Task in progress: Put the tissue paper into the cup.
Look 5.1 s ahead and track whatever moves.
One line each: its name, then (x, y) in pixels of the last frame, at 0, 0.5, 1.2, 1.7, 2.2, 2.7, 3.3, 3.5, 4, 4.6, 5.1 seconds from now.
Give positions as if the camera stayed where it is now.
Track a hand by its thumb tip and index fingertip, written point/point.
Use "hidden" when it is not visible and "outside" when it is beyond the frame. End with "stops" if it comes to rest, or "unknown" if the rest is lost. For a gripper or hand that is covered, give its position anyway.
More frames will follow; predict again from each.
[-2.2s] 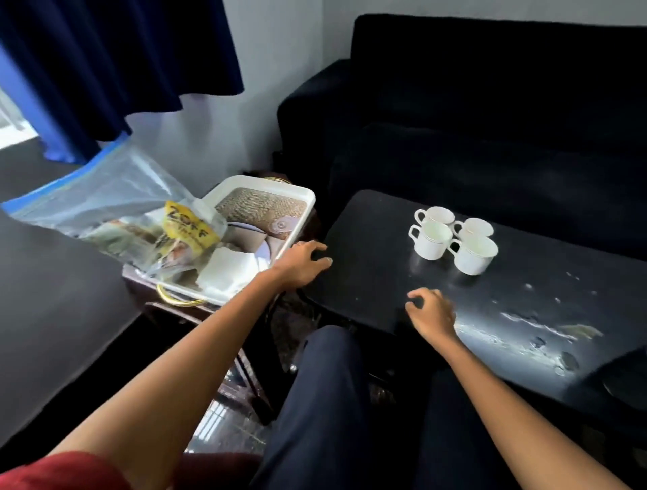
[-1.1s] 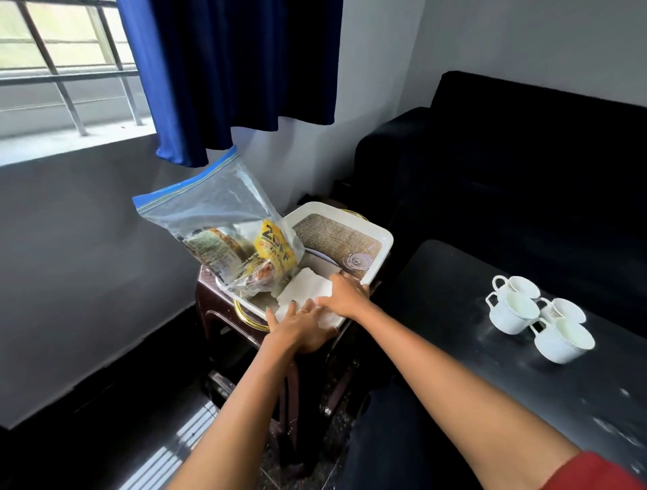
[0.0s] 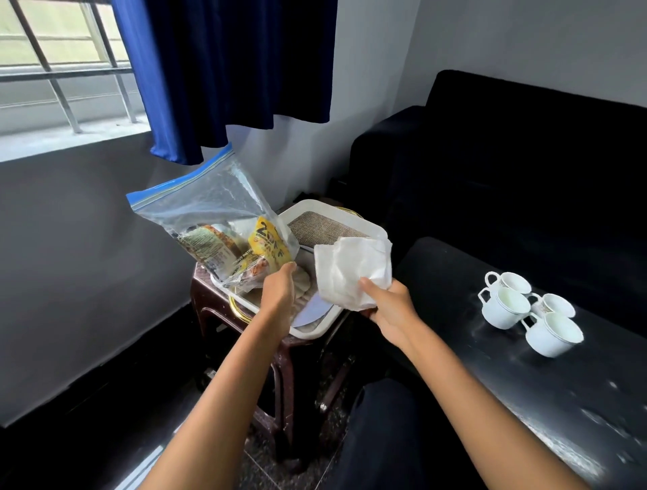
white tissue paper stack: (353, 271) (380, 294) (381, 294) (369, 298) (367, 290) (362, 290) (374, 295) (397, 300) (467, 331) outside outside
left hand: (294, 262)/(303, 273) (377, 292)/(386, 298) (367, 280)/(375, 286) (361, 275)/(387, 285) (340, 265)/(374, 280) (362, 284)/(370, 285) (375, 289)/(382, 286) (393, 303)/(400, 299) (455, 335)/(457, 328) outside outside
right hand: (359, 279)/(359, 272) (386, 304)/(380, 290) (411, 284)/(416, 283) (393, 286)/(397, 281) (390, 273)/(394, 269) (392, 269)/(397, 266) (391, 297)/(390, 312) (415, 300)/(414, 310) (474, 350)/(479, 338) outside outside

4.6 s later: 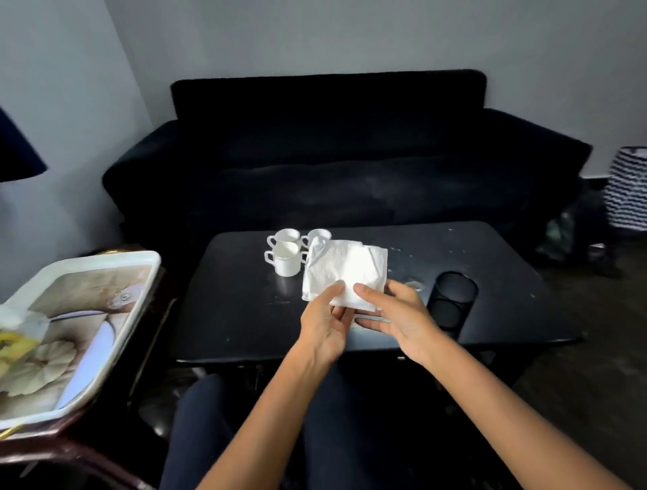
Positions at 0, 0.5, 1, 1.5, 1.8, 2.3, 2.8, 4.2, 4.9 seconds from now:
white tissue paper stack: (346, 272) (437, 288) (458, 282) (475, 262) (470, 259) (467, 272) (467, 276) (441, 281) (441, 281)
black mesh cup: (451, 302) (451, 302) (451, 302) (451, 302) (451, 302) (451, 302) (451, 302) (433, 304) (421, 297)
left hand: (351, 288)/(349, 285) (423, 286)/(401, 248) (451, 273)/(446, 277) (448, 270)/(450, 267) (452, 265)/(451, 264) (454, 291)/(446, 274) (452, 278)/(449, 262) (421, 316)/(415, 287) (363, 303)/(354, 281)
right hand: (353, 289)/(356, 285) (454, 285)/(458, 287) (468, 287)/(477, 268) (488, 272)/(503, 278) (475, 270)/(482, 270) (464, 285)/(481, 286) (463, 281)/(476, 272) (459, 302)/(449, 298) (425, 322)/(445, 296)

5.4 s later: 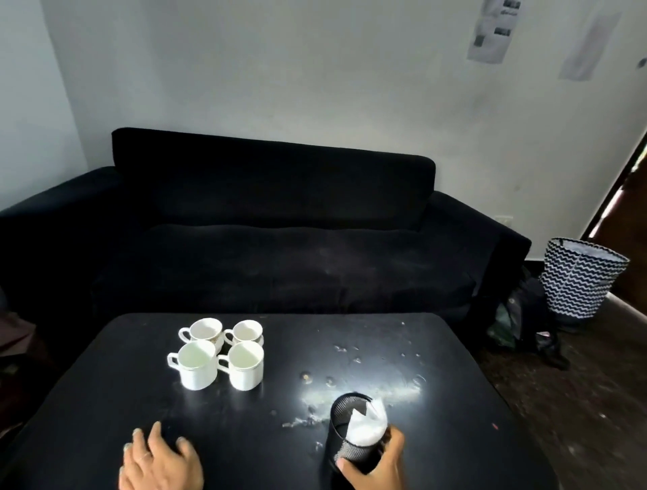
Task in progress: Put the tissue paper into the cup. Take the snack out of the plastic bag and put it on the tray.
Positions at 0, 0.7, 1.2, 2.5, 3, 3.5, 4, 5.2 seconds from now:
white tissue paper stack: (367, 424) (312, 363) (300, 323) (289, 319) stops
black mesh cup: (355, 434) (308, 377) (298, 335) (295, 326) stops
left hand: (192, 448)/(176, 446) (181, 430)/(163, 425) (180, 432)/(161, 427) (188, 435)/(153, 418) outside outside outside outside
right hand: (340, 470)/(375, 425) (291, 397)/(324, 373) (284, 351)/(311, 337) outside/(271, 462) outside/(133, 489) outside outside outside

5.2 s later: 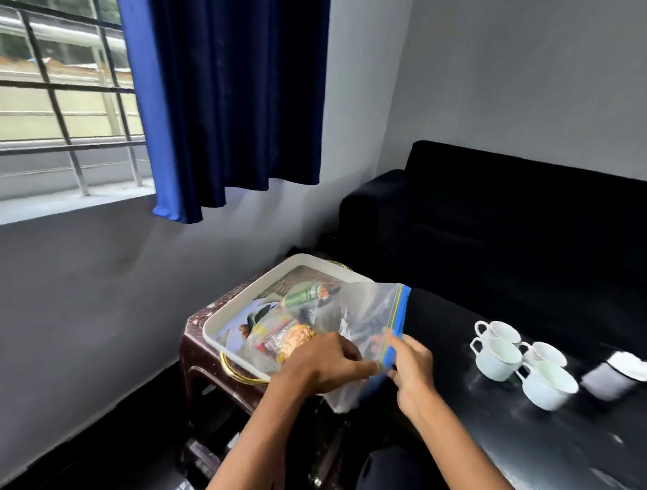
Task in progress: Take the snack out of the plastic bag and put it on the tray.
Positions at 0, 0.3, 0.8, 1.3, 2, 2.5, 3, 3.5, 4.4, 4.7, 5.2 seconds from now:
clear zip bag with blue seal: (339, 328) (321, 339) (331, 365) (332, 353) (326, 346) (342, 363) (347, 363) (355, 357) (373, 350) (374, 344) (353, 339)
green snack packet: (306, 295) (314, 301) (338, 317) (347, 315) (326, 317) (332, 315) (328, 313) (329, 313) (334, 311) (336, 311) hidden
orange and maroon snack packet: (293, 340) (284, 354) (289, 360) (292, 356) (288, 352) (295, 361) (294, 362) (296, 361) hidden hidden hidden
yellow snack packet: (263, 329) (271, 319) (300, 322) (305, 323) (297, 322) (295, 327) (289, 328) (291, 330) (286, 344) (299, 349) (333, 335)
left hand: (379, 362)/(360, 376) (403, 347)/(389, 332) (396, 366)/(387, 369) (406, 354)/(399, 356) (388, 337)/(385, 333) (396, 346)/(385, 353) (378, 337)/(379, 344) (387, 330)/(380, 331) (355, 315)/(358, 315) (391, 346)/(367, 308) (299, 306)/(301, 281)
right hand: (385, 330)/(376, 333) (354, 378)/(362, 378) (399, 376)/(391, 376) (403, 357)/(398, 359) (370, 362)/(369, 365) (393, 364)/(393, 363) (400, 374)/(400, 370) (374, 377)/(374, 383) (396, 388)/(400, 388) (366, 398)/(379, 381) (375, 400)/(405, 367)

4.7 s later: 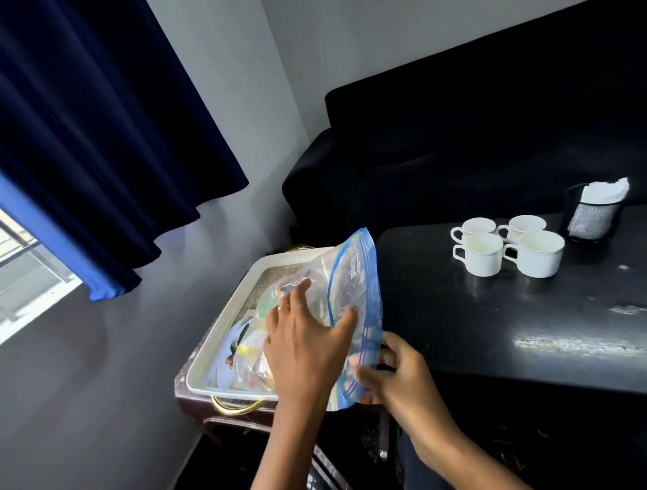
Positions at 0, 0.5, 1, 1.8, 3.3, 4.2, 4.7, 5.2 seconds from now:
clear zip bag with blue seal: (323, 313) (304, 319) (302, 321) (302, 332) (306, 328) (299, 321) stops
green snack packet: (271, 301) hidden hidden (262, 301) (280, 269) (216, 300) stops
orange and maroon snack packet: hidden hidden hidden hidden (264, 368) (257, 371) (257, 361) (257, 352)
yellow snack packet: (255, 359) (286, 325) (284, 329) (288, 331) (243, 337) (232, 342) (225, 346) (218, 350)
left hand: (348, 304)/(312, 279) (234, 316)/(230, 290) (244, 315)/(238, 285) (247, 312)/(244, 281) (313, 331)/(316, 336) (292, 300)/(300, 294) unknown
right hand: (350, 367)/(352, 344) (361, 363)/(376, 315) (285, 300)/(280, 283) (308, 298)/(294, 289) (314, 254)/(302, 250) (330, 334)/(328, 336) unknown

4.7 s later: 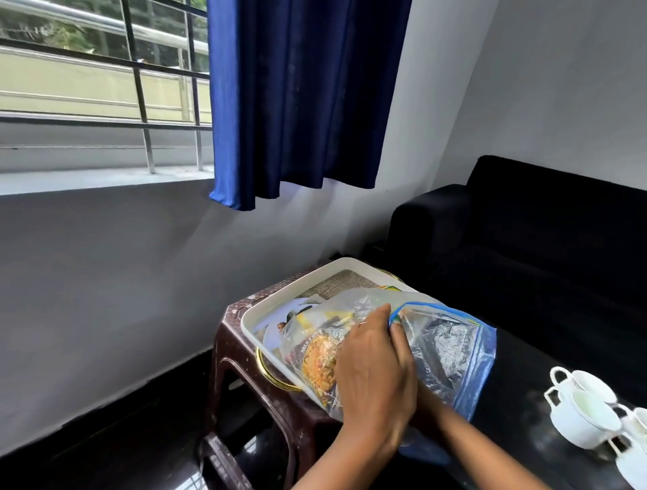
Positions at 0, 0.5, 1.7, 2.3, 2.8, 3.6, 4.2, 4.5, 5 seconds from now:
clear zip bag with blue seal: (404, 354) (405, 353) (321, 319) (363, 343) (376, 347) (380, 341) (369, 340) (316, 286) (297, 262)
orange and maroon snack packet: (338, 359) (337, 349) (440, 324) (372, 324) (384, 322) stops
yellow snack packet: (322, 324) (315, 323) (325, 325) (343, 329) (297, 323) (301, 316) (455, 371) (512, 347) (344, 345)

